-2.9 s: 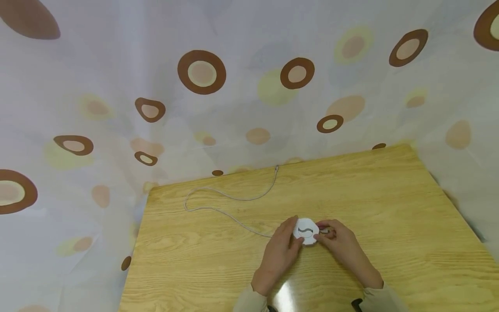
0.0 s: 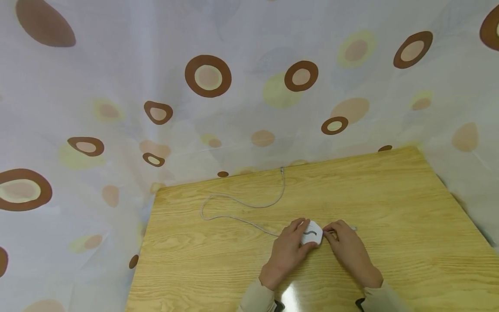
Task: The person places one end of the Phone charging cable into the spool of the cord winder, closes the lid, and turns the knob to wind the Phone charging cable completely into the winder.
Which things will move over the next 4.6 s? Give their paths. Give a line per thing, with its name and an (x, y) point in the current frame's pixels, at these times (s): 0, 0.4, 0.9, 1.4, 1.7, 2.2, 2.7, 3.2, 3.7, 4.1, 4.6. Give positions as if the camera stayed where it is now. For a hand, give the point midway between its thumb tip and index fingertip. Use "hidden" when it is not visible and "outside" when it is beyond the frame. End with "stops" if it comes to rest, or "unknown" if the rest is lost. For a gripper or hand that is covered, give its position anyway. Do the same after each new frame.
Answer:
light gray phone charging cable: (225, 217) (228, 221) (222, 237) (222, 241) (221, 241) (227, 251) (239, 261) (239, 263) (244, 264) (246, 265) (248, 264)
right hand: (326, 230) (335, 230) (349, 227) (331, 230) (326, 231) (336, 229) (351, 226) (331, 229) (331, 230) (334, 230) (329, 231)

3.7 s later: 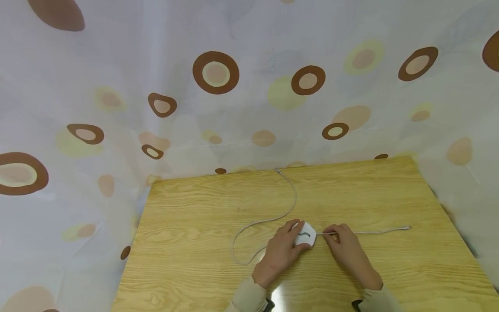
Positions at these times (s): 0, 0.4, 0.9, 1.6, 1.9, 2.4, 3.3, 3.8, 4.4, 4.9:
light gray phone charging cable: (238, 262) (240, 262) (242, 262) (247, 259) (246, 258) (248, 259) (251, 257) stops
right hand: (325, 232) (328, 233) (323, 234) (328, 234) (320, 232) (315, 234) (317, 232) (317, 232) (319, 234) (315, 232)

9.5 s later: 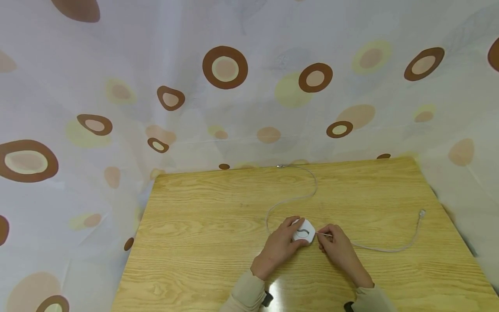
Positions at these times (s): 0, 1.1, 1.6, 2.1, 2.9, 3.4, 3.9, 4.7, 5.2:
white hexagonal cord winder: (305, 231) (303, 232) (299, 232) (299, 234) (303, 232) (301, 224) (302, 216) (309, 194) (302, 186)
light gray phone charging cable: (268, 231) (268, 229) (285, 238) (285, 238) (286, 235) (285, 226) (285, 215) (293, 192) (289, 196)
left hand: (309, 226) (305, 226) (292, 229) (291, 232) (289, 233) (288, 231) (288, 228) (290, 225) (304, 221)
right hand: (320, 232) (308, 231) (296, 227) (297, 231) (300, 230) (297, 222) (297, 213) (305, 189) (300, 181)

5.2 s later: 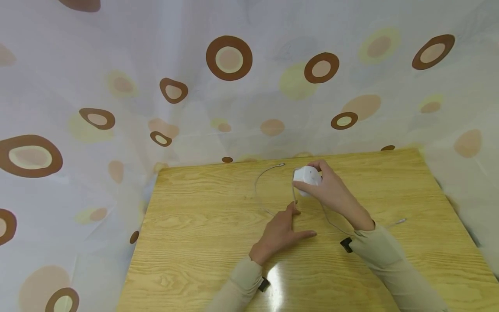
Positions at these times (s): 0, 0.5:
light gray phone charging cable: (293, 189) (301, 196)
left hand: (309, 214) (318, 211)

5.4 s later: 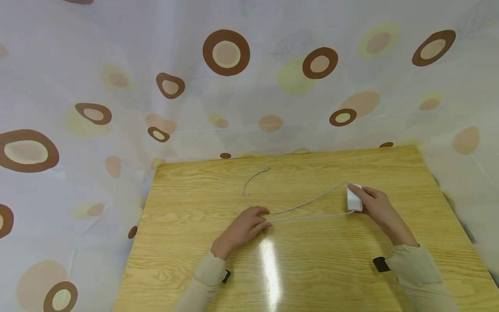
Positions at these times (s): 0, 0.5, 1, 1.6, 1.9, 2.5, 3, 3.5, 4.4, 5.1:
white hexagonal cord winder: (355, 198) (356, 198) (358, 197) (361, 194) (373, 196) (372, 204) (370, 207) stops
light gray phone charging cable: (338, 186) (340, 185) (343, 183) (346, 180) (358, 213) (358, 223) (356, 225) stops
left hand: (273, 226) (272, 230) (273, 233) (275, 235) (266, 235) (263, 213) (258, 201) (263, 184) (261, 188) (261, 191)
right hand: (354, 186) (357, 186) (362, 185) (365, 183) (375, 184) (372, 191) (370, 196) unknown

